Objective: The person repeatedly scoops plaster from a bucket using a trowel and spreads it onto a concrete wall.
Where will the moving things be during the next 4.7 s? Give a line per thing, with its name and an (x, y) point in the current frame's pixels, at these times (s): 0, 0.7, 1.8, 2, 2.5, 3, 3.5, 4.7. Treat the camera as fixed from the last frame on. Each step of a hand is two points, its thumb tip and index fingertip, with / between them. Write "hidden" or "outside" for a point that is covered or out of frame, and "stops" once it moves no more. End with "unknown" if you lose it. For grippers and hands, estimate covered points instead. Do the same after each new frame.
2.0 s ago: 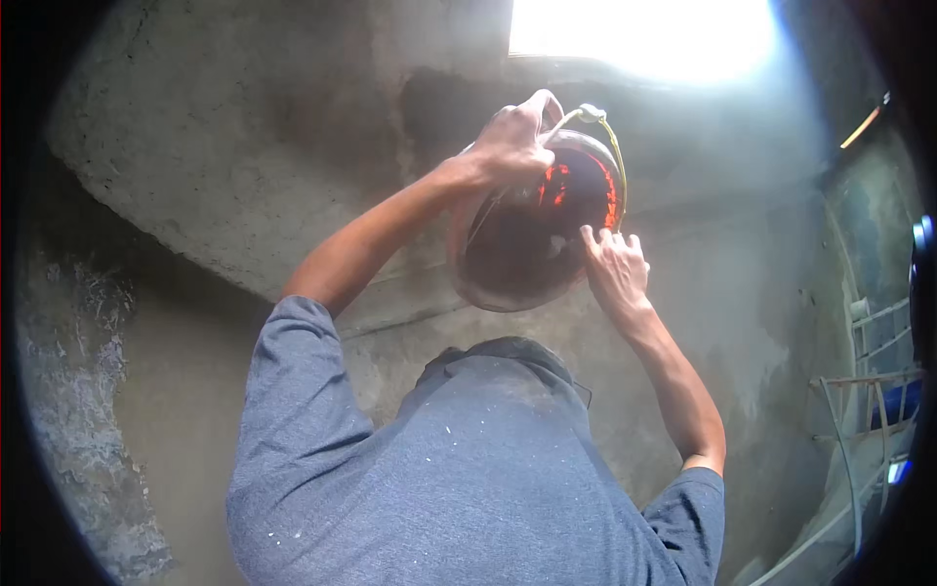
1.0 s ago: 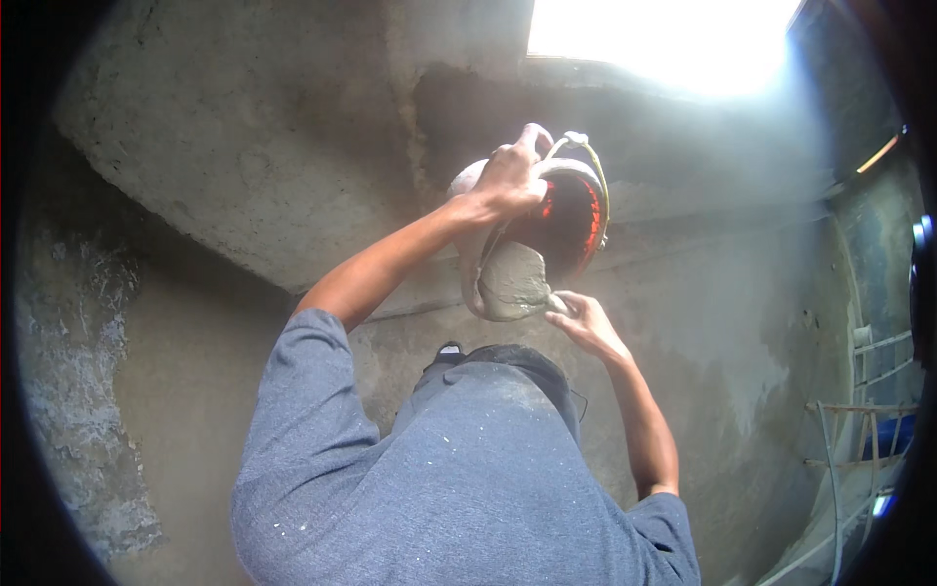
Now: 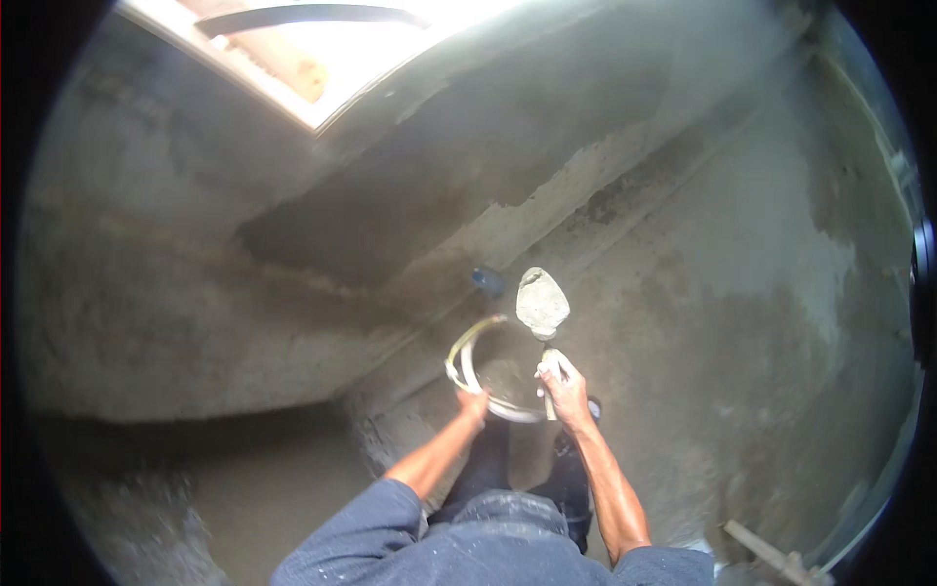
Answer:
red plaster bucket with yellow handle: (504, 369) (530, 466) (524, 466) (522, 463) (525, 465) stops
pointed trowel with wooden handle: (545, 316) (508, 308) (503, 287) (475, 294) (457, 295) (497, 292) (477, 295) (466, 286)
left hand: (488, 389)/(479, 383) (475, 459)/(469, 461) (482, 468)/(477, 468) (484, 469)/(483, 472) (491, 472)/(486, 467) (498, 476)/(489, 475) (505, 475)/(496, 472) (500, 477)/(496, 474)
right hand: (541, 364)/(541, 356) (487, 333)/(506, 327) (482, 323)/(506, 309) (458, 336)/(482, 319) (436, 342)/(461, 324) (475, 319)/(495, 311) (454, 333)/(480, 319) (448, 315)/(456, 310)

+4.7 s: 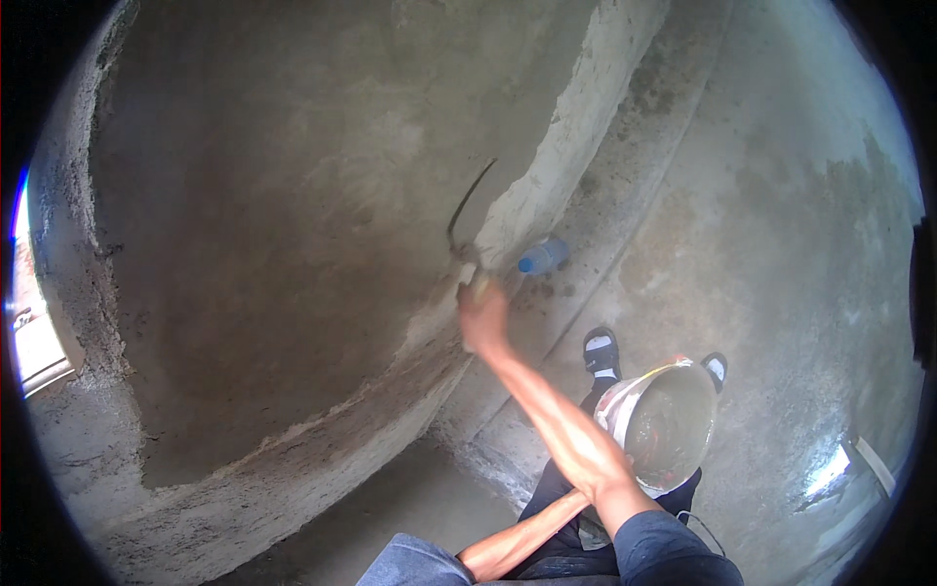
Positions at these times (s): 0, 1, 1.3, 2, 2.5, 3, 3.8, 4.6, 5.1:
red plaster bucket with yellow handle: (663, 428) (669, 421) (636, 395) (581, 571) outside outside outside outside outside
pointed trowel with wooden handle: (466, 234) (476, 228) (491, 362) (706, 551) outside outside (634, 548) outside (687, 545)
left hand: (626, 460)/(623, 452) (616, 454)/(614, 447) (593, 433)/(587, 421) (505, 581)/(464, 563) outside unknown
right hand: (459, 286)/(472, 271) (469, 292)/(473, 285) (518, 428)/(531, 413) (744, 564)/(755, 552) (781, 585)/outside outside (664, 551)/(665, 538) outside/(592, 577) (722, 553)/(736, 528)

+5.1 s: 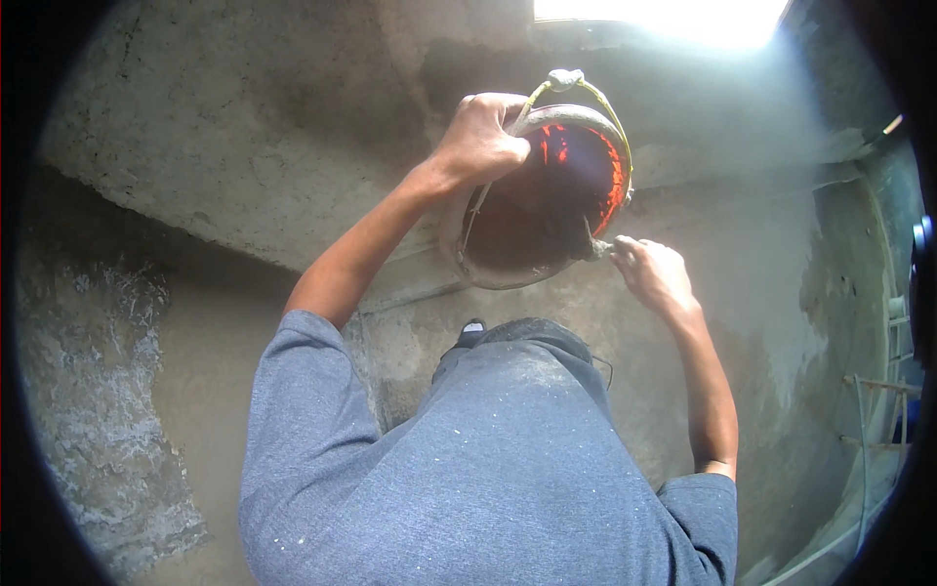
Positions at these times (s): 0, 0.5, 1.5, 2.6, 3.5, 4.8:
red plaster bucket with yellow handle: (539, 198) (540, 193) (540, 197) (484, 333) (484, 368) (489, 368)
pointed trowel with wooden handle: (593, 246) (528, 252) (612, 259) (583, 279) (507, 209) (516, 227)
left hand: (516, 140)/(539, 121) (528, 138)/(546, 125) (510, 139)/(518, 132) (457, 336)/(448, 330) (451, 386)/(447, 385) (453, 382)/(449, 378)
right hand: (616, 257)/(623, 248) (543, 263)/(543, 260) (631, 297)/(623, 285) (562, 311)/(567, 304) (473, 239)/(505, 233) (495, 246)/(510, 245)

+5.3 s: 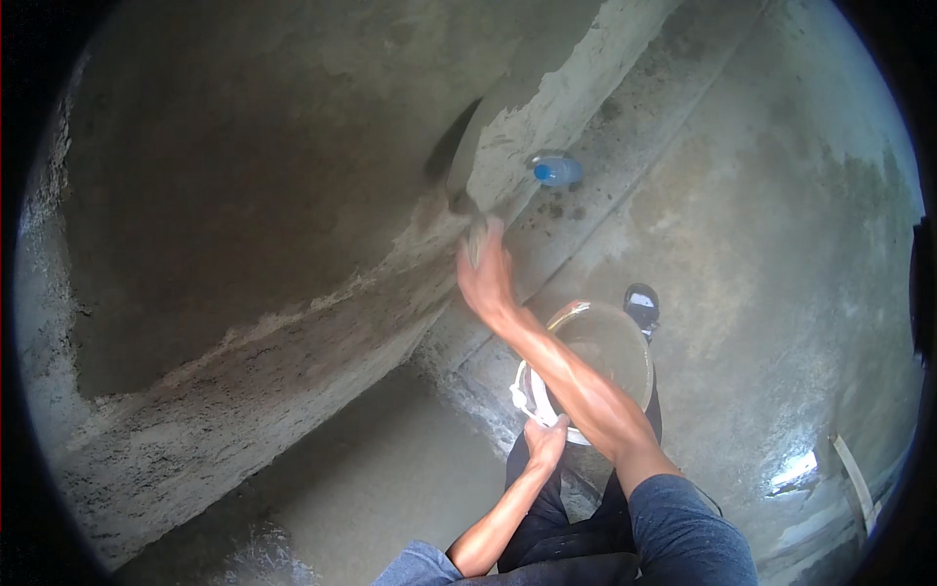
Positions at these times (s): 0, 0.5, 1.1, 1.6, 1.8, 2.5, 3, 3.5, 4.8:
red plaster bucket with yellow handle: (597, 363) (598, 362) (576, 381) (569, 384) (571, 381) (601, 369) (552, 397) (531, 411) (557, 536)
pointed trowel with wooden handle: (464, 179) (453, 157) (491, 165) (460, 152) (505, 182) (436, 155) (462, 140) (459, 186) hidden
left hand: (561, 416)/(555, 415) (561, 418)/(555, 419) (560, 418)/(554, 414) (556, 422)/(550, 415) (557, 422)/(551, 412) (564, 418)/(556, 408) (544, 426)/(540, 420) (516, 438)/(512, 427) (512, 558)/(486, 547)
right hand: (464, 239)/(484, 220) (461, 214)/(480, 193) (480, 218)/(496, 201) (462, 215)/(479, 197) (486, 220)/(498, 218) (413, 217)/(436, 204) (443, 188)/(442, 184) (440, 224)/(455, 208) (812, 409)/(803, 413)

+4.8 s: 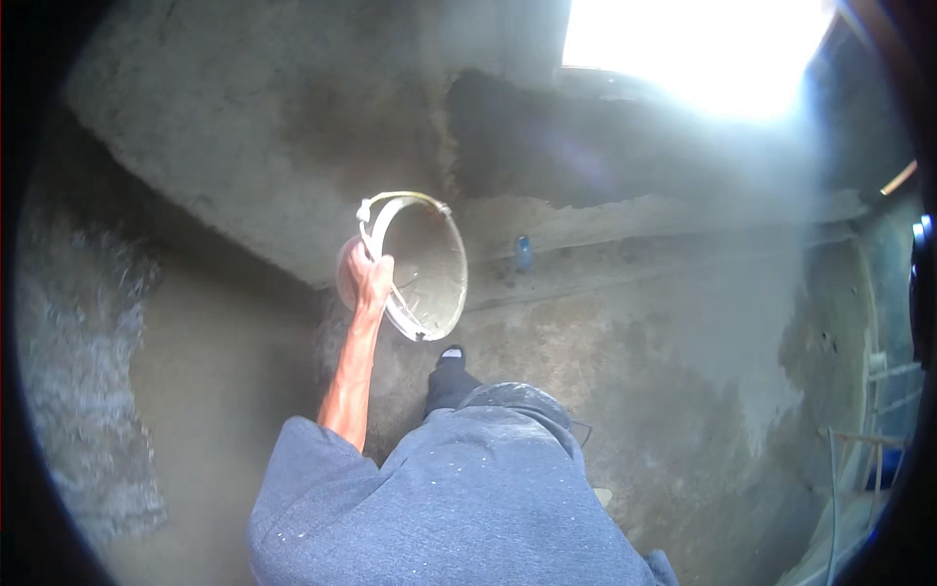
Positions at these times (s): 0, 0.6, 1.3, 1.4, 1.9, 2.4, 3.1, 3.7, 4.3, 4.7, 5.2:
red plaster bucket with yellow handle: (413, 270) (429, 267) (408, 270) (405, 272) (403, 274) (412, 274) (414, 265) (414, 315) (411, 309) (429, 338) (427, 343)
pointed trowel with wooden handle: hidden (634, 257) (454, 256) (452, 262) (449, 262) (455, 274) (463, 299) (492, 243) (493, 232) (467, 248) (452, 227)
left hand: (384, 262)/(377, 249) (385, 255)/(379, 249) (379, 247)/(373, 240) (378, 246)/(373, 240) (382, 242)/(377, 236) (388, 239)/(387, 231) (392, 251)/(397, 234) (388, 314)/(385, 304) (389, 324)/(381, 322) (410, 361)/(405, 362) (413, 366)/(407, 368)
right hand: (607, 478)/(597, 481) (628, 297)/(639, 289) (478, 248)/(476, 241) (471, 247)/(469, 241) (451, 250)/(448, 245) (459, 264)/(453, 257) (486, 304)/(504, 317) (503, 269)/(516, 270) (511, 249)/(516, 243) (481, 256)/(485, 253) (463, 237)/(467, 238)

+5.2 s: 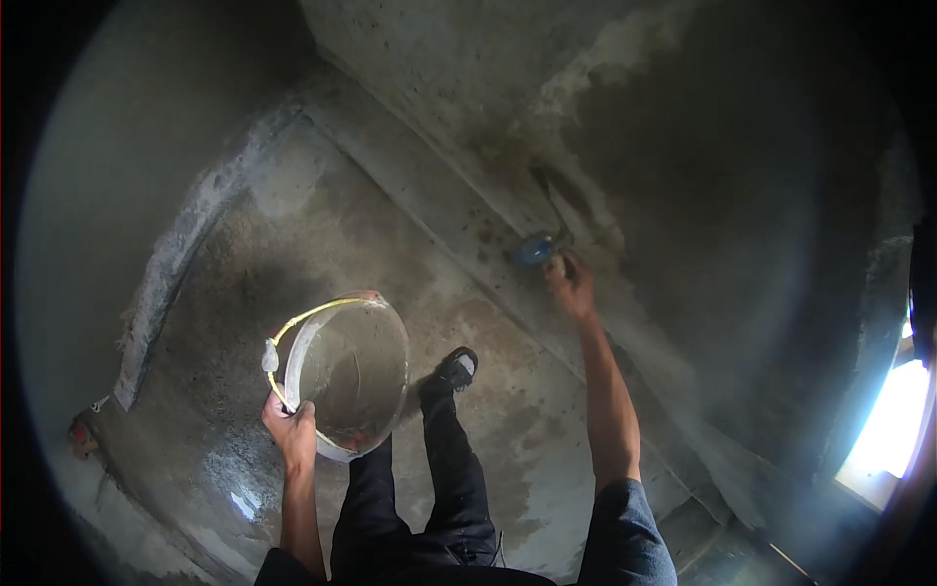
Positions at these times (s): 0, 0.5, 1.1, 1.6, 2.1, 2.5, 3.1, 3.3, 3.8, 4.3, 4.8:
red plaster bucket with yellow handle: (346, 377) (336, 361) (324, 356) (324, 363) (317, 360) stops
pointed trowel with wooden handle: (559, 223) (585, 196) (619, 205) (552, 185) (585, 190) (620, 193) (541, 172) (561, 162) (608, 187) (559, 171) (565, 213)
left hand: (303, 404)/(294, 403) (296, 389)/(287, 389) (293, 386)/(284, 382) (293, 390)/(284, 389) (291, 385)/(282, 376) stops
right hand: (549, 266)/(550, 262) (576, 240)/(580, 231) (620, 253)/(618, 250) (548, 231)/(550, 237) (606, 235)/(592, 221) (616, 245)/(616, 237) (544, 206)/(547, 211) (562, 201)/(567, 208) (607, 242)/(603, 240) (569, 209)/(567, 223) (564, 254)/(575, 236)

